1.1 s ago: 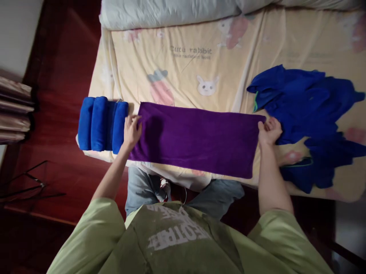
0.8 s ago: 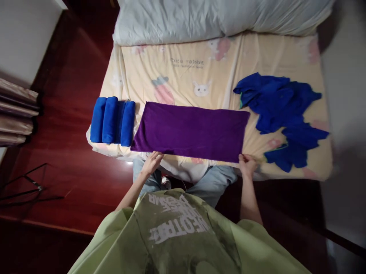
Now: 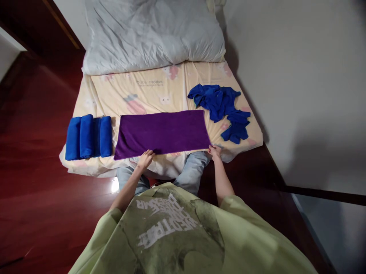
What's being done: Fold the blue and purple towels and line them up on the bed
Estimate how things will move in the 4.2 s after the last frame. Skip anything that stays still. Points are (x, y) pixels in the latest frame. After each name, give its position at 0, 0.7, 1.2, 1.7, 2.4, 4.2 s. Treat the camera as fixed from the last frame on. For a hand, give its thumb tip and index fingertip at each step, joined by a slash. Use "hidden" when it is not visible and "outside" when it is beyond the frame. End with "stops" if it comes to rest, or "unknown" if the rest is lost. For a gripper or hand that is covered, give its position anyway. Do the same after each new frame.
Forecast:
left hand: (152, 156)/(155, 156) (132, 158)/(136, 150) (119, 167)/(126, 156) (122, 148)/(123, 146) (121, 118)/(121, 118) unknown

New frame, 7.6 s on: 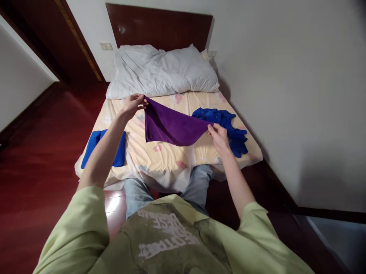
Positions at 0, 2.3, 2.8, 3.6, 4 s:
purple towel: (172, 126) (169, 116) (169, 117) (158, 116) (159, 112)
right hand: (207, 124)/(208, 130) (212, 88)/(212, 92) (213, 94)/(218, 95) (189, 93)/(193, 94) (193, 121)/(196, 117)

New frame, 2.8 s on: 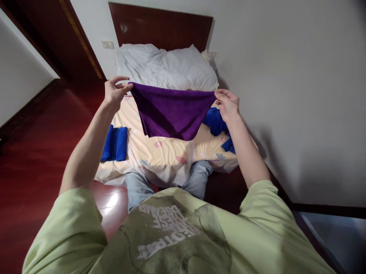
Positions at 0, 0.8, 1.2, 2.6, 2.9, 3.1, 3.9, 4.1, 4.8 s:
purple towel: (171, 112) (160, 112) (161, 107) (164, 147) stops
left hand: (135, 84)/(128, 81) (128, 85)/(125, 87) (131, 119)/(129, 118) (143, 167)/(141, 168) (143, 168)/(142, 169) (144, 169)/(142, 170) (143, 165)/(142, 168) (141, 151)/(141, 152) (146, 130)/(147, 131)
right hand: (213, 90)/(217, 91) (190, 90)/(193, 91) (193, 116)/(196, 114) (185, 136)/(183, 136) (179, 132)/(178, 131) (179, 132)/(178, 132) (181, 129)/(180, 129) (181, 130)/(180, 130) (179, 126)/(179, 129)

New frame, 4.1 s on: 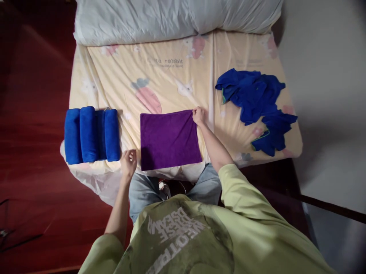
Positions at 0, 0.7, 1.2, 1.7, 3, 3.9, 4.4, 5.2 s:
left hand: (137, 151)/(138, 150) (143, 113)/(145, 114) (143, 109)/(145, 110) (159, 125)/(158, 116) (142, 166)/(152, 156) (140, 168)/(147, 160) (139, 166)/(145, 160) (139, 158)/(140, 156)
right hand: (194, 111)/(192, 111) (192, 106)/(192, 109) (192, 108)/(192, 109) (182, 119)/(181, 111) (198, 161)/(191, 154) (198, 164)/(190, 159) (198, 163)/(191, 159) (199, 155)/(197, 152)

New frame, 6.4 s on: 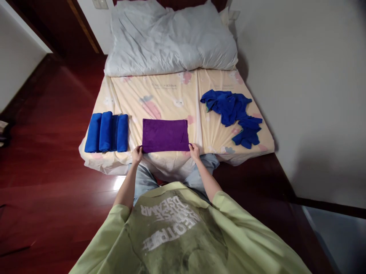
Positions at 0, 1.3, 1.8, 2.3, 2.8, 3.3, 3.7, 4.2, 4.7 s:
left hand: (142, 146)/(143, 148) (143, 146)/(143, 148) (144, 147)/(142, 145) (145, 150)/(148, 149) (150, 153)/(148, 146) (146, 149)/(149, 145) (142, 152)/(147, 147) (142, 155)/(145, 151) (142, 148)/(143, 149)
right hand: (189, 143)/(188, 145) (188, 144)/(188, 146) (189, 145)/(189, 145) (188, 147)/(184, 146) (184, 151)/(184, 146) (187, 149)/(184, 144) (191, 151)/(185, 147) (190, 154)/(187, 151) (190, 146)/(189, 149)

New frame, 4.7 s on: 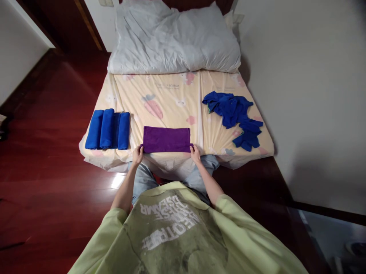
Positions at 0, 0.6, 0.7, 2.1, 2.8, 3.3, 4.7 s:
left hand: (143, 147)/(143, 148) (143, 145)/(144, 146) (144, 145)/(143, 146) (146, 150)/(152, 145) (145, 149)/(146, 148) (145, 145)/(144, 146) (145, 146)/(143, 143)
right hand: (191, 146)/(190, 149) (190, 146)/(189, 149) (190, 147)/(189, 150) (189, 152)/(183, 146) (188, 149)/(187, 147) (187, 144)/(188, 146) (187, 145)/(190, 141)

